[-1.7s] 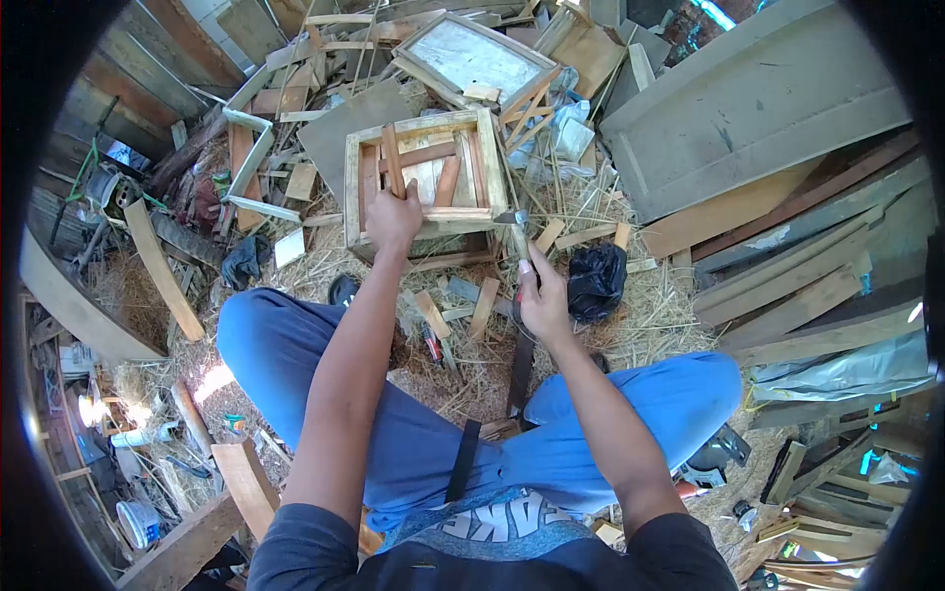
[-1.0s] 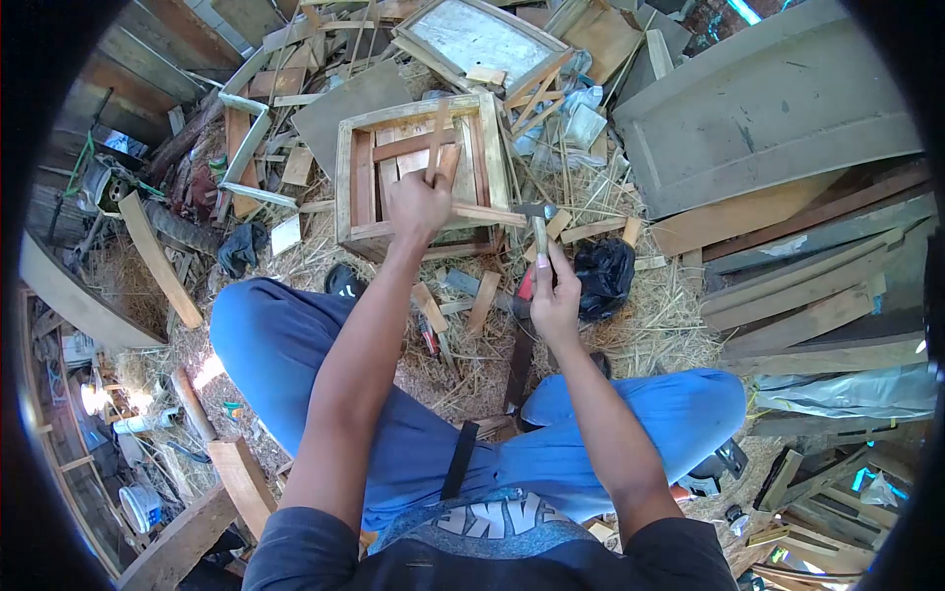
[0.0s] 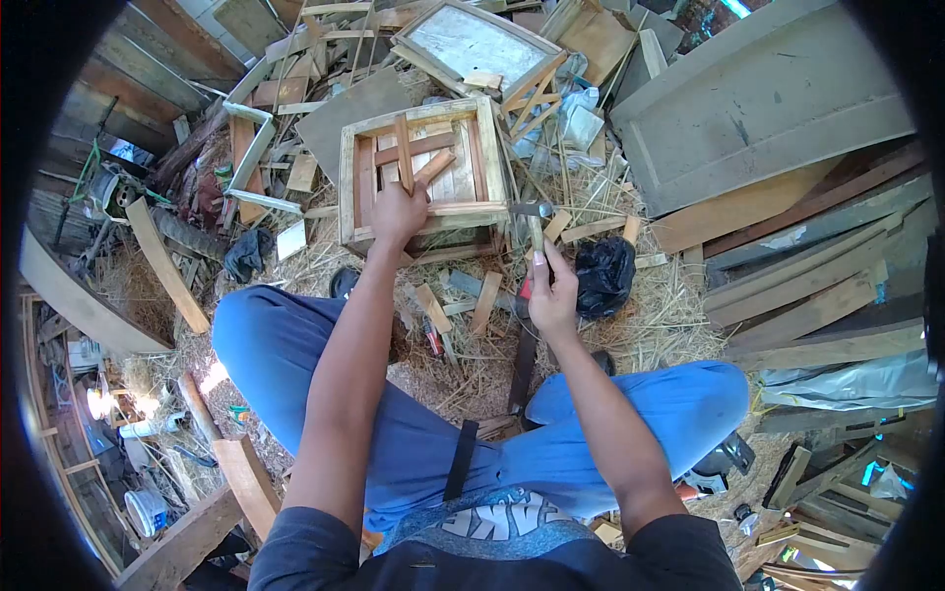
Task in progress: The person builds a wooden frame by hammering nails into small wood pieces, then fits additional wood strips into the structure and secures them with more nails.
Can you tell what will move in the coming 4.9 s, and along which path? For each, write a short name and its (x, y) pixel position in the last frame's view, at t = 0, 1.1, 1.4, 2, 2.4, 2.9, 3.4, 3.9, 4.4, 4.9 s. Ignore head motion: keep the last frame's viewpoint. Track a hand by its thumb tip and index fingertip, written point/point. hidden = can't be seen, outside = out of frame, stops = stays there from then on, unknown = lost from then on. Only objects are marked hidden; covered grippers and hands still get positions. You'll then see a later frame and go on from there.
claw hammer: (537, 239) (524, 233) (529, 230) (549, 229) (521, 236) (557, 233) (535, 227) (520, 227) (520, 235) (545, 234)

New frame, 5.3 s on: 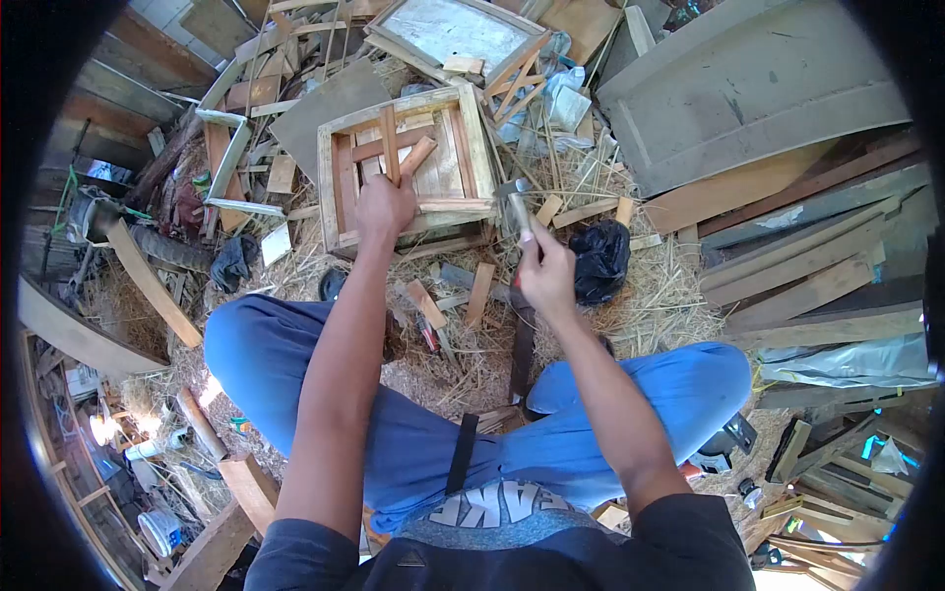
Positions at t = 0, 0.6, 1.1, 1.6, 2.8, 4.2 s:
claw hammer: (521, 217) (519, 216) (512, 217) (517, 206) (460, 160) (462, 183)
L-shaped joined wood strips: (419, 199) (419, 201) (420, 200) (420, 199) (344, 186) (333, 190)
short reddish-brown wood strip: (415, 157) (415, 157) (415, 157) (415, 157) (415, 157) (407, 181)
left hand: (408, 169)/(391, 186) (405, 170)/(388, 187) (406, 169)/(390, 185) (408, 167)/(396, 188) (334, 187)/(332, 194) (322, 188)/(320, 185)
right hand: (532, 233)/(531, 203) (531, 233)/(533, 207) (526, 235)/(526, 206) (505, 220)/(515, 205) (464, 182)/(467, 155) (405, 180)/(379, 166)

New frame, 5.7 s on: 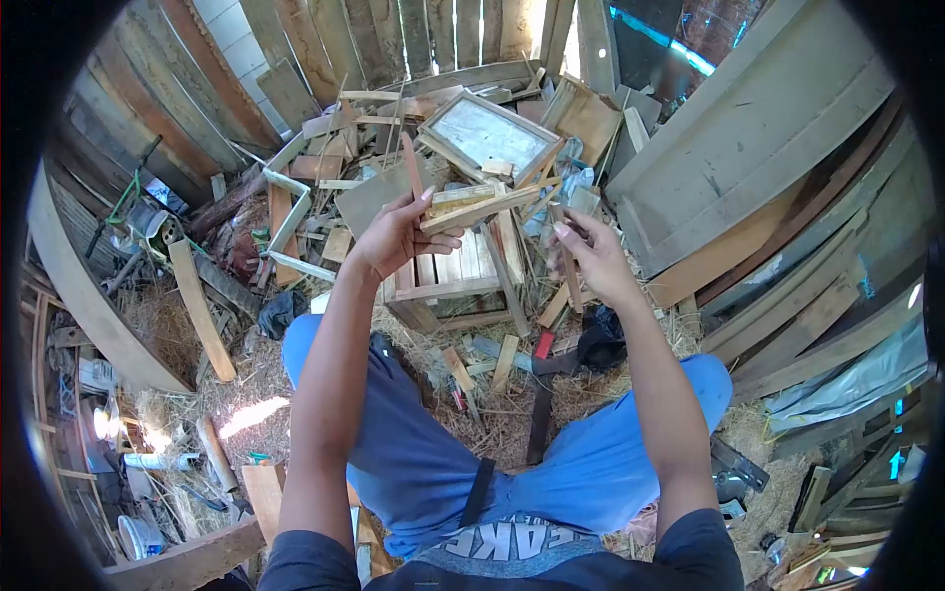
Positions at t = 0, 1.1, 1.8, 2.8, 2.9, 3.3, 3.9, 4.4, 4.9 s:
L-shaped joined wood strips: (450, 219) (468, 198) (484, 200) (478, 219) (475, 206) (462, 217) (463, 232) (460, 237) (464, 240)
short reddish-brown wood strip: (569, 263) (565, 252) (554, 255) (527, 238) (518, 233) (496, 244) (491, 252) stops
left hand: (424, 187)/(438, 197) (464, 196)/(462, 185) (459, 193)/(474, 194) (479, 232)/(484, 199) (475, 224)/(478, 189) (458, 230)/(469, 198) (469, 240)/(471, 215) (467, 246)/(471, 222) (469, 249)/(470, 224)
right hand: (558, 221)/(550, 205) (563, 204)/(543, 212) (548, 217)/(541, 197) (516, 244)/(522, 205) (514, 244)/(518, 204) (498, 245)/(500, 215) (493, 249)/(494, 220) (504, 250)/(502, 222) (489, 255)/(493, 227)

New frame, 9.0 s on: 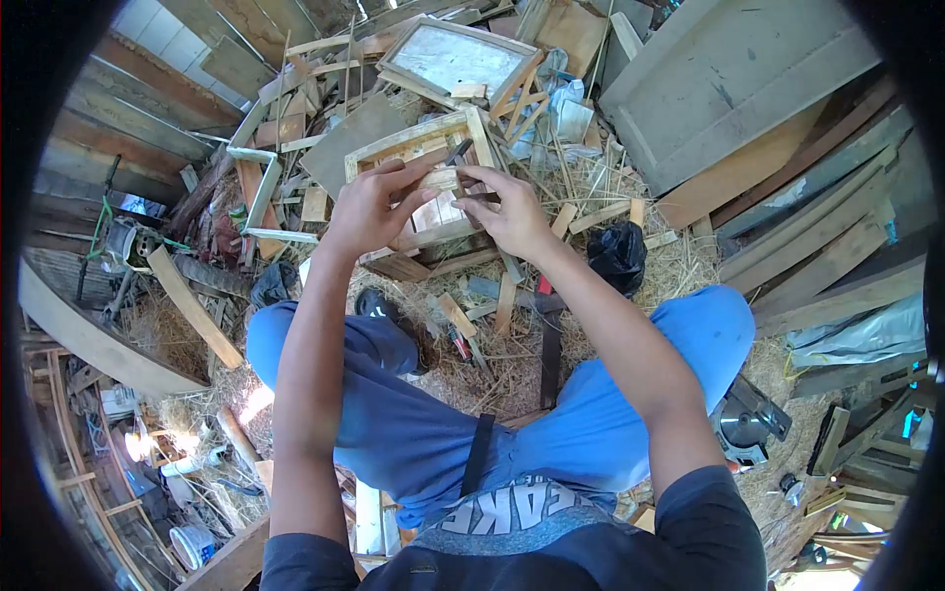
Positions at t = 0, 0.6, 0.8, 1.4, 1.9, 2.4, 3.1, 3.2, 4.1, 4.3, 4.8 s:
right hand: (462, 200)/(460, 165) (461, 197)/(459, 162) (463, 197)/(462, 165) (464, 200)/(462, 165) (463, 201)/(463, 165) (463, 200)/(463, 166) (466, 203)/(466, 167) (468, 203)/(466, 167) (586, 247)/(596, 236) (577, 263)/(576, 245) (622, 263)/(626, 259)

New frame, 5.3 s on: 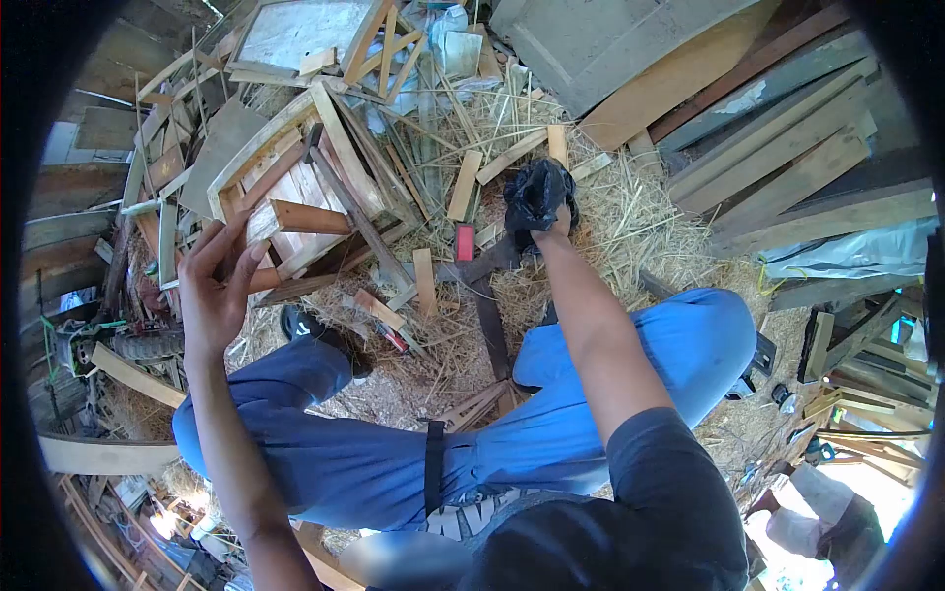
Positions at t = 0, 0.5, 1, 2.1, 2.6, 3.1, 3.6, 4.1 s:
short reddish-brown wood strip: (310, 219) (312, 222) (313, 224) (314, 222) (302, 231) (296, 233) stops
small metal nail: hidden hidden hidden hidden (411, 112) (252, 200) (247, 217) (251, 215)
right hand: (529, 185)/(536, 173) (549, 203)/(555, 198) (564, 199)/(557, 197) (570, 179)/(563, 176) (423, 106)/(416, 94) (264, 195)/(260, 182) (253, 212)/(251, 200) (260, 211)/(255, 200)

